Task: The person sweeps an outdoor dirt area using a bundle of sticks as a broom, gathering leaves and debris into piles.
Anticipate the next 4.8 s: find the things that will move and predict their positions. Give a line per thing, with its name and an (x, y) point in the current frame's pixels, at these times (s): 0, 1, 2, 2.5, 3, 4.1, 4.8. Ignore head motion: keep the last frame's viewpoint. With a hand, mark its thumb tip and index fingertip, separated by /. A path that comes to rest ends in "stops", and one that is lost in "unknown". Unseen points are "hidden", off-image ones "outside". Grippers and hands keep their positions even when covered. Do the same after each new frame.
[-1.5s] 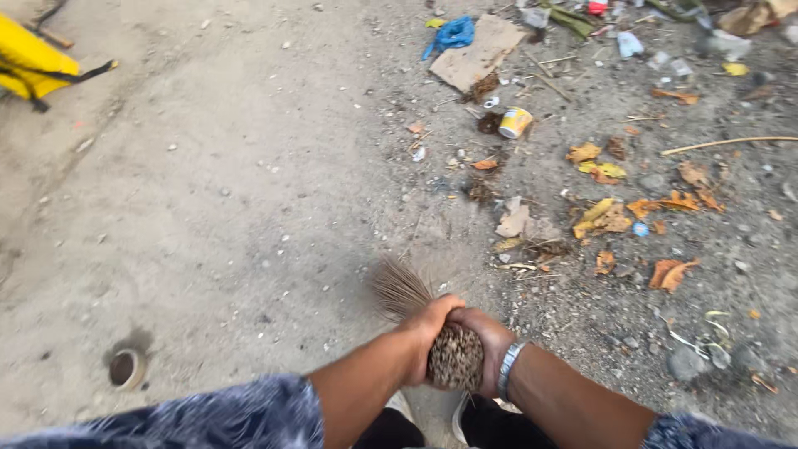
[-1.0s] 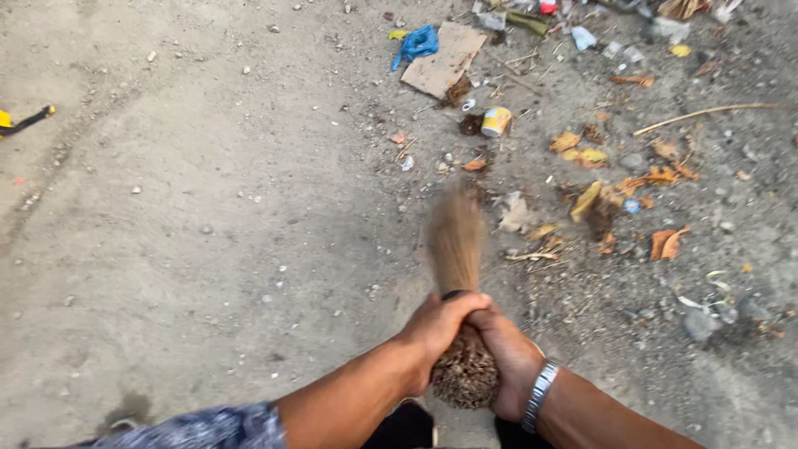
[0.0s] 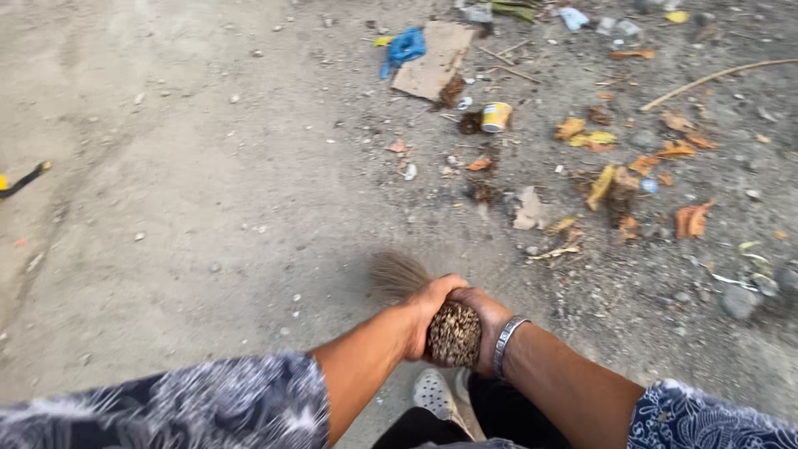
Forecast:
stick bundle broom: (434, 307) (546, 225) (415, 189) (465, 227) (518, 254) (625, 298) (610, 247)
large pale gray leaf: (530, 208) (641, 179) (701, 198) stops
left hand: (472, 286)/(478, 314) (560, 230)/(555, 262) (410, 186)/(418, 215) (497, 219)/(492, 250) (559, 249)/(545, 272) (668, 310)/(634, 331) (640, 265)/(611, 282)
right hand: (450, 294)/(432, 308) (533, 227)/(524, 226) (400, 199)/(395, 202) (474, 222)/(454, 228) (532, 256)/(504, 261) (627, 293)/(600, 275) (601, 257)/(578, 242)

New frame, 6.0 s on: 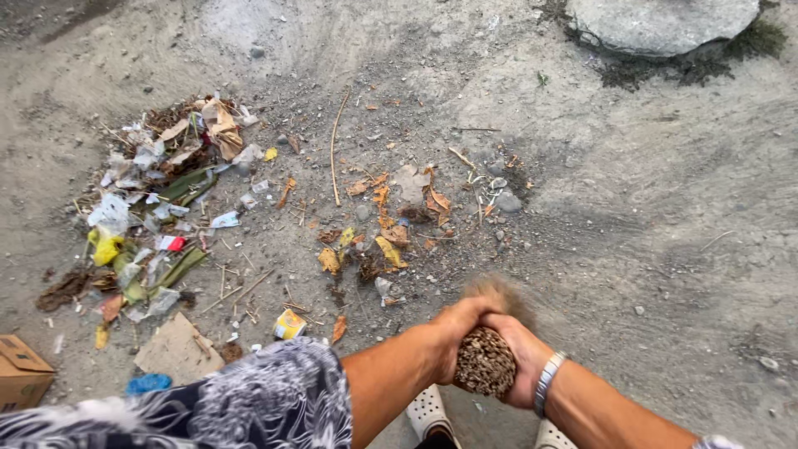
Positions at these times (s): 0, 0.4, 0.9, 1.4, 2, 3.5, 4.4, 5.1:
stick bundle broom: (489, 334) (483, 302) (449, 274) (539, 303) (634, 276) outside outside (716, 228)
left hand: (503, 307)/(509, 332) (510, 305)/(495, 314) (485, 276)/(454, 279) (554, 275)/(546, 297) (650, 257)/(655, 289) outside outside (772, 214)/(757, 242)
right hand: (474, 319)/(458, 333) (491, 319)/(472, 320) (470, 294)/(455, 314) (534, 291)/(515, 304) (616, 270)/(600, 279) outside outside (719, 245)/(695, 255)

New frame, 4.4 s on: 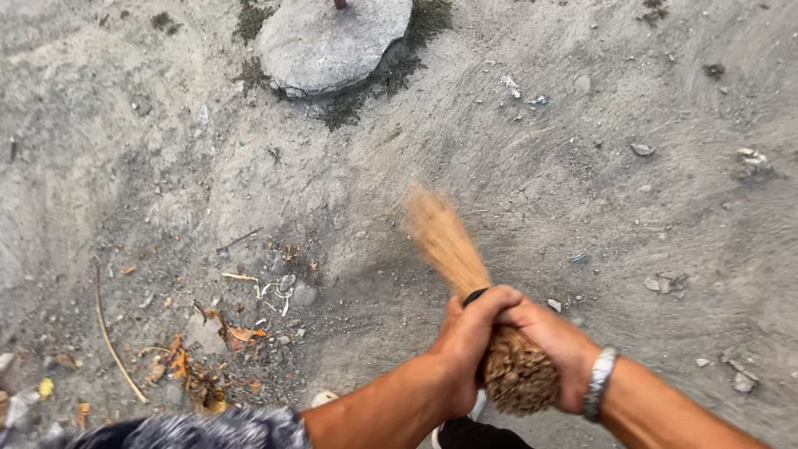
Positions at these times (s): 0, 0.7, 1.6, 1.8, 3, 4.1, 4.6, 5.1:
stick bundle broom: (479, 297) (273, 335) (216, 346) (188, 383) (186, 336) (151, 288) (199, 271) (215, 185)
left hand: (503, 291)/(496, 300) (274, 320)/(304, 329) (191, 328)/(225, 339) (173, 360)/(199, 374) (169, 315)/(201, 324) (135, 282)/(176, 284) (177, 258)/(223, 262) (204, 170)/(238, 181)
right hand: (491, 312)/(470, 327) (294, 340)/(287, 358) (224, 347)/(217, 370) (185, 381)/(178, 404) (180, 337)/(184, 355) (162, 296)/(160, 318) (198, 283)/(199, 283) (209, 198)/(215, 212)

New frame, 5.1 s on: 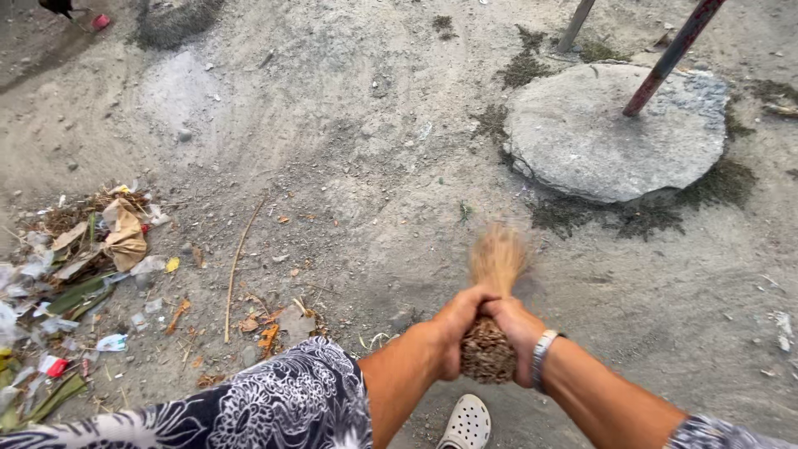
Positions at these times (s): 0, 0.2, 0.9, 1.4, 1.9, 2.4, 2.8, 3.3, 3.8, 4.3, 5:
stick bundle broom: (493, 307) (442, 322) (384, 252) (370, 185) (379, 186) (410, 121) (386, 112) (371, 91) (304, 69) outside outside
left hand: (501, 294)/(521, 327) (450, 310)/(475, 338) (383, 244)/(404, 265) (374, 172)/(382, 194) (383, 166)/(406, 181) (409, 108)/(426, 119) (389, 91)/(399, 109) (370, 78)/(389, 90) (303, 63)/(325, 65) outside outside
right hand: (475, 311)/(465, 321) (431, 331)/(422, 333) (372, 263)/(365, 274) (372, 199)/(365, 204) (378, 190)/(375, 192) (402, 128)/(399, 137) (391, 118)/(384, 126) (363, 98)/(361, 110) (289, 26)/(294, 49) outside outside

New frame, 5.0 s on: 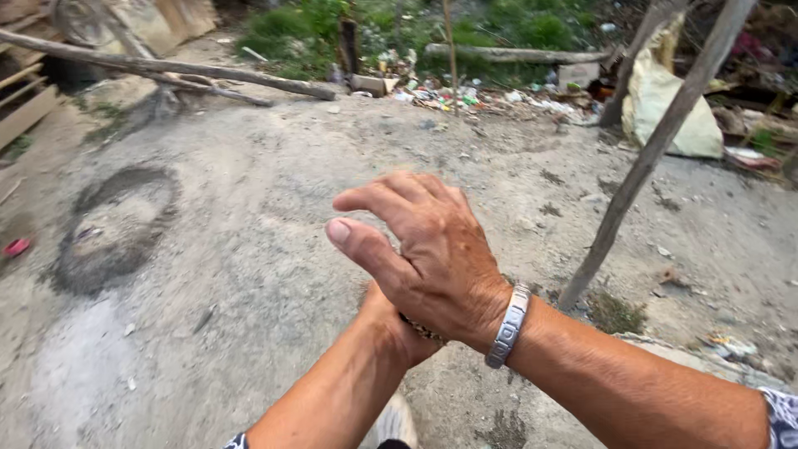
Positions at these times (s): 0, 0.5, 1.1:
stick bundle broom: (421, 327) (451, 211) (474, 161)
left hand: (416, 233)/(457, 236) (451, 177)/(485, 177) (481, 134)/(503, 143)
right hand: (340, 218)/(345, 204) (415, 44)/(413, 57) outside

